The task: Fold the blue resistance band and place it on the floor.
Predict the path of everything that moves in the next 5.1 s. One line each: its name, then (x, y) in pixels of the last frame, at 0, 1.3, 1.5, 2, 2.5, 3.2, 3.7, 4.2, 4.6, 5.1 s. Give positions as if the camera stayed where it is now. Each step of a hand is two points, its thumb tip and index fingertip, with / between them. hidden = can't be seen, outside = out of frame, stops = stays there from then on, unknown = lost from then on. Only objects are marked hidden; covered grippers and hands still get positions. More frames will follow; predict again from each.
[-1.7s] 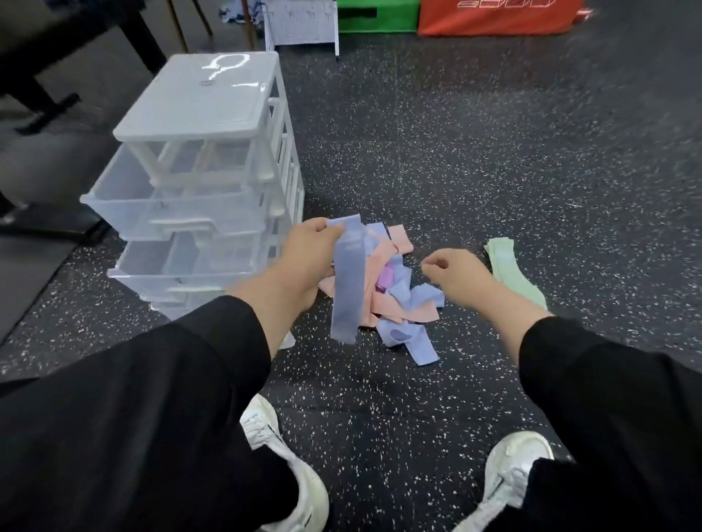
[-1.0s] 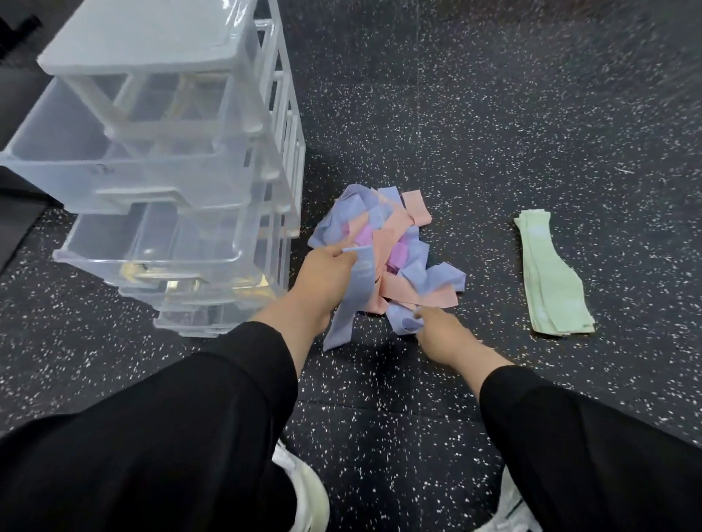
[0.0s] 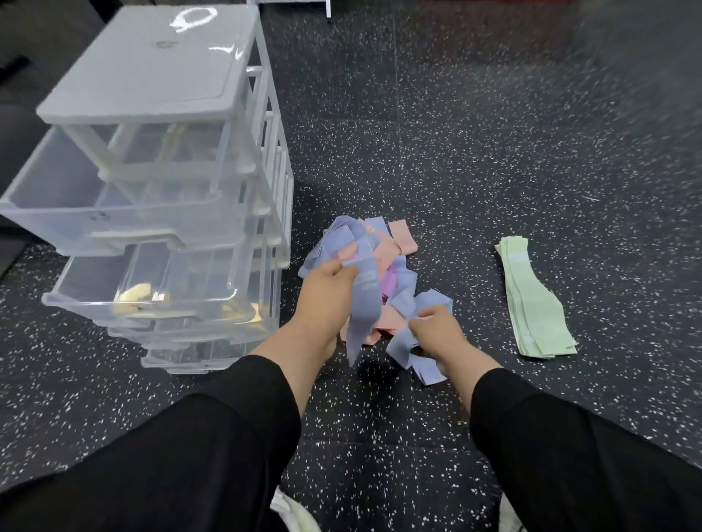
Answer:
blue resistance band: (364, 302) (372, 152) (416, 157) (401, 196) (462, 160) (484, 308) (477, 319) hidden hidden hidden
blue resistance band: (410, 352) (418, 202) (431, 134) (412, 182) (483, 144) (489, 307) (479, 317) (473, 331) stops
blue resistance band: (431, 302) (431, 302) (431, 302) (431, 302) (431, 302) (431, 302) (431, 302) (424, 304) (420, 288) (398, 259)
left hand: (351, 267)/(360, 263) (383, 48)/(416, 72) (394, 43)/(436, 77) (429, 27)/(452, 37) (461, 126)/(487, 117) (458, 371)/(474, 363) (472, 368)/(467, 354) (403, 316)/(408, 304) (399, 293)/(406, 288) (383, 246)/(384, 228)
right hand: (415, 325)/(414, 319) (453, 12)/(446, 23) (438, 21)/(440, 31) (435, 46)/(423, 57) outside/(498, 25) (521, 231)/(511, 236) (491, 257)/(487, 257) (437, 308)/(437, 297) (438, 285)/(440, 289) (403, 257)/(399, 252)

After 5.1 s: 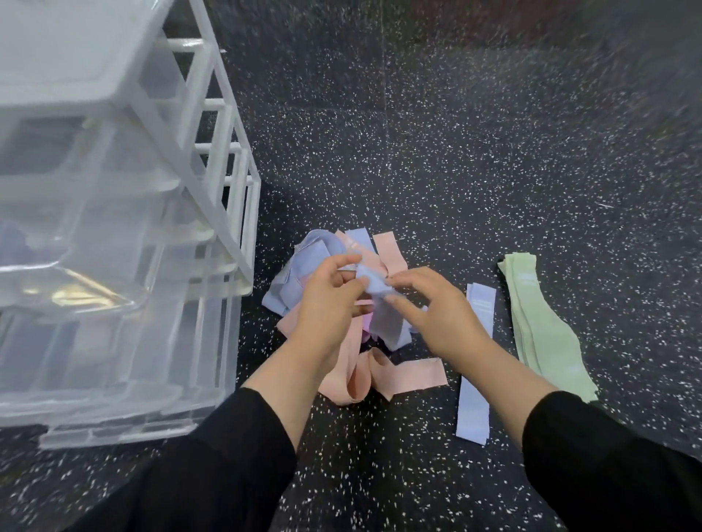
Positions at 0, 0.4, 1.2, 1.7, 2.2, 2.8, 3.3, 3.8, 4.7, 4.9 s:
blue resistance band: (383, 302) (402, 297) (398, 282) (399, 261) (409, 260) (451, 260) (484, 278) (487, 344) stops
left hand: (363, 282)/(364, 258) (361, 262)/(368, 277) (383, 248)/(408, 223) (379, 233)/(386, 236) (422, 205)/(422, 213) (441, 197)/(458, 204) (491, 166)/(497, 174) (493, 265)/(472, 252) (397, 358)/(398, 345) (403, 353)/(401, 337)
right hand: (389, 296)/(385, 289) (418, 254)/(419, 270) (393, 268)/(382, 252) (393, 257)/(392, 248) (408, 234)/(409, 233) (443, 223)/(434, 231) (475, 334)/(465, 328) (493, 399)/(517, 379) (445, 342)/(431, 308) (446, 338)/(424, 306)

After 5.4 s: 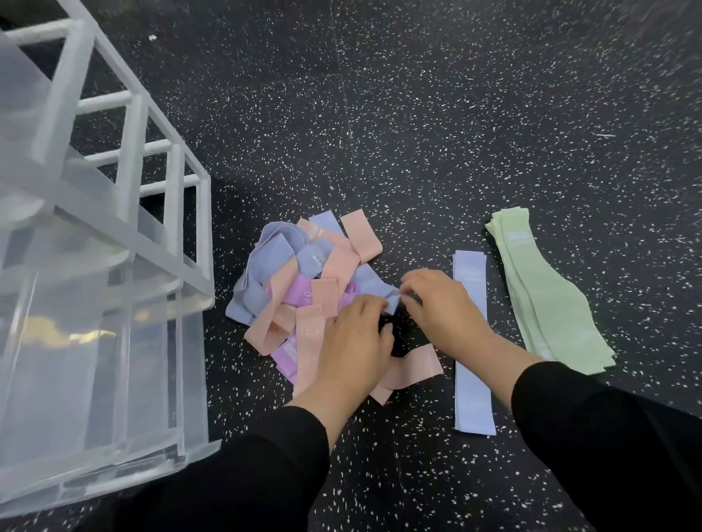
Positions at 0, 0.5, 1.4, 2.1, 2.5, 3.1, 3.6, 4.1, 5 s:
blue resistance band: (377, 290) (353, 263) (429, 231) (559, 386) (559, 386) (559, 386) (559, 386) hidden hidden
blue resistance band: hidden (394, 292) (394, 292) (394, 292) (394, 292) (440, 257) (466, 269) (471, 337) (471, 337)
left hand: (387, 323)/(386, 304) (353, 219)/(363, 223) (389, 70)/(396, 105) (410, 294)/(421, 297) (401, 359)/(399, 342) (425, 256)/(453, 246) (442, 192)/(470, 160) (450, 241)/(444, 209) (273, 358)/(277, 338)
right hand: (405, 296)/(401, 297) (377, 195)/(372, 201) (428, 291)/(414, 297) (491, 370)/(489, 347) (473, 378)/(462, 360) (436, 300)/(449, 244) (467, 332)/(465, 334) (495, 373)/(513, 340) (340, 349)/(331, 321)

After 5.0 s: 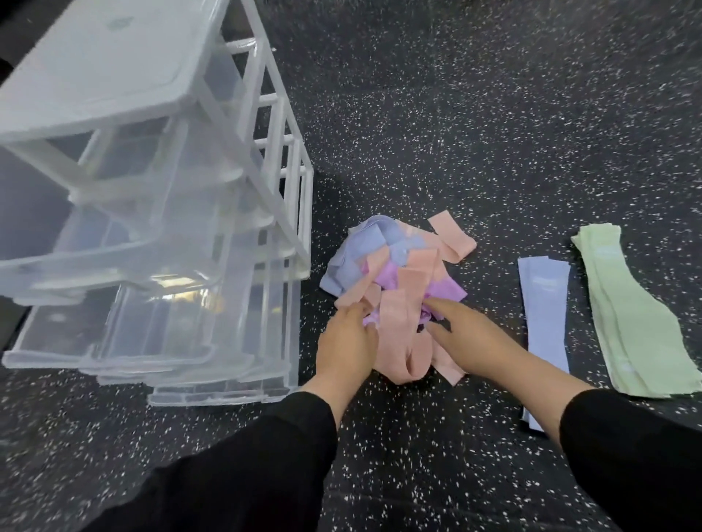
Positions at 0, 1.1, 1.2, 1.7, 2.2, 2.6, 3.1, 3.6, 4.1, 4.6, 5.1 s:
blue resistance band: (360, 243) (384, 224) (387, 224) (435, 235) (480, 243) (475, 276) (478, 321) (476, 194) (549, 209) (402, 297) (403, 340)
blue resistance band: hidden (406, 236) (405, 234) (437, 251) (480, 278) (284, 386) (263, 434) (249, 302) (298, 309) (377, 342) (387, 396)
left hand: (367, 324)/(370, 309) (361, 227)/(377, 213) (370, 221)/(375, 197) (439, 168)/(456, 141) outside (300, 177)/(225, 2) (280, 208)/(282, 171) (190, 112)/(207, 150) (259, 138)/(249, 158) (368, 178)/(389, 213) (371, 180)/(389, 205)
right hand: (430, 324)/(421, 301) (449, 282)/(439, 264) (446, 270)/(437, 247) (465, 189)/(452, 172) (588, 12)/outside (616, 138)/(548, 72) (547, 118)/(494, 109) outside/(610, 123) outside/(643, 119) (443, 128)/(491, 234) (377, 231)/(425, 328)

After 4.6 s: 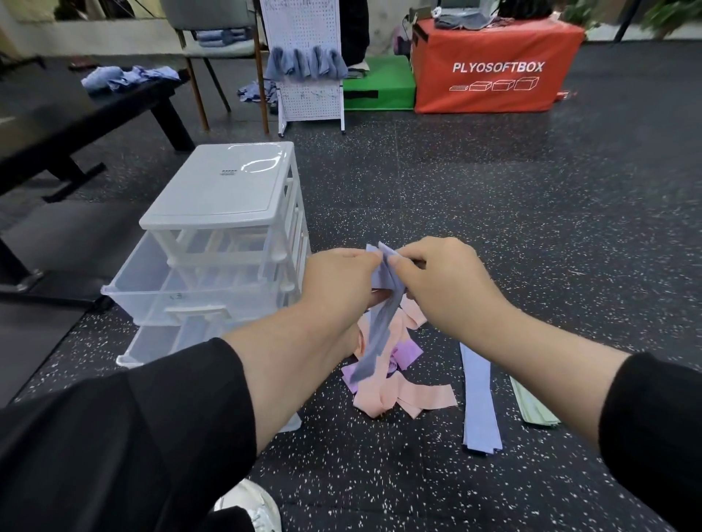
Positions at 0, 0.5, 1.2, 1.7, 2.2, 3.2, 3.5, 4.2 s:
blue resistance band: (383, 313) (384, 327) (425, 312) (414, 305) (439, 337) (436, 347) (437, 344) (442, 277)
blue resistance band: (376, 316) (381, 327) (429, 315) (413, 307) (443, 342) (444, 354) (446, 351) (449, 287)
blue resistance band: (331, 335) (331, 335) (331, 335) (331, 335) (331, 335) (400, 289) (414, 280) (479, 219)
left hand: (375, 263)/(381, 275) (377, 264)/(383, 270) (390, 247)/(396, 257) (397, 231)/(407, 239) (374, 301)/(376, 310) (382, 312)/(386, 309) (382, 289)/(378, 297) (403, 210)/(413, 203)
right hand: (396, 253)/(411, 281) (380, 276)/(392, 301) (401, 260)/(408, 264) (426, 260)/(426, 270) (440, 316)/(441, 323) (439, 327)/(438, 330) (444, 325)/(442, 329) (455, 242)/(447, 244)

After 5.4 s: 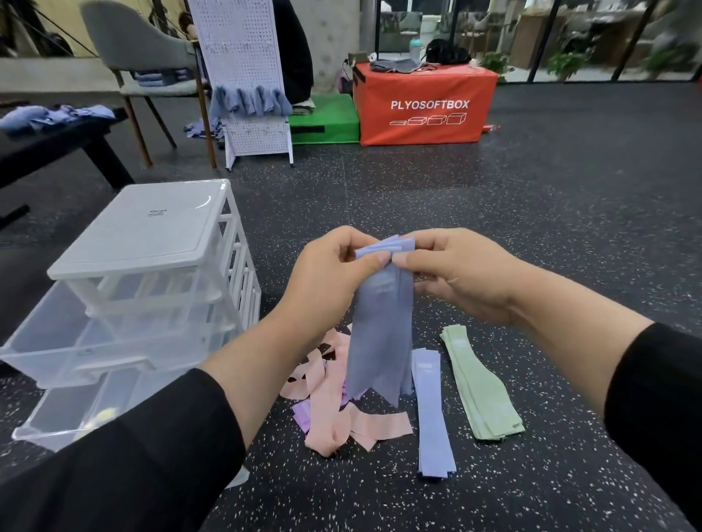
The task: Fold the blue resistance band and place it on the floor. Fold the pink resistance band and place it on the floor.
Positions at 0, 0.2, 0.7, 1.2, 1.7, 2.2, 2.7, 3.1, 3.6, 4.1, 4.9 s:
blue resistance band: (386, 321) (375, 298) (379, 319) (368, 306) (364, 336) (397, 332) (425, 359) (422, 364) (378, 351) stops
blue resistance band: (389, 324) (377, 303) (384, 320) (375, 309) (370, 338) (390, 323) (422, 380) (428, 401) hidden hidden hidden
blue resistance band: (375, 324) (366, 304) (377, 323) (366, 314) (364, 342) (395, 334) (424, 362) (422, 364) (373, 347) stops
pink resistance band: (327, 411) (327, 411) (327, 411) (327, 411) (327, 411) (327, 411) (327, 411) (327, 411) (327, 411) (335, 402) (336, 398)
left hand: (384, 255)/(382, 254) (376, 239)/(379, 234) (348, 213)/(365, 221) (375, 252)/(401, 257) (389, 247)/(400, 281) (396, 333)/(401, 328) (413, 422)/(418, 412) (419, 425)/(420, 424) (335, 387)/(331, 380) (324, 401)/(326, 391) (335, 358)/(338, 362)
right hand: (398, 264)/(379, 258) (379, 241)/(370, 257) (379, 248)/(364, 240) (385, 243)/(400, 262) (381, 279)/(381, 279) (402, 271)/(401, 267) (430, 321)/(430, 320) (429, 351)/(430, 337) (360, 374)/(356, 371) (346, 395)/(344, 397) (336, 369)/(333, 359)

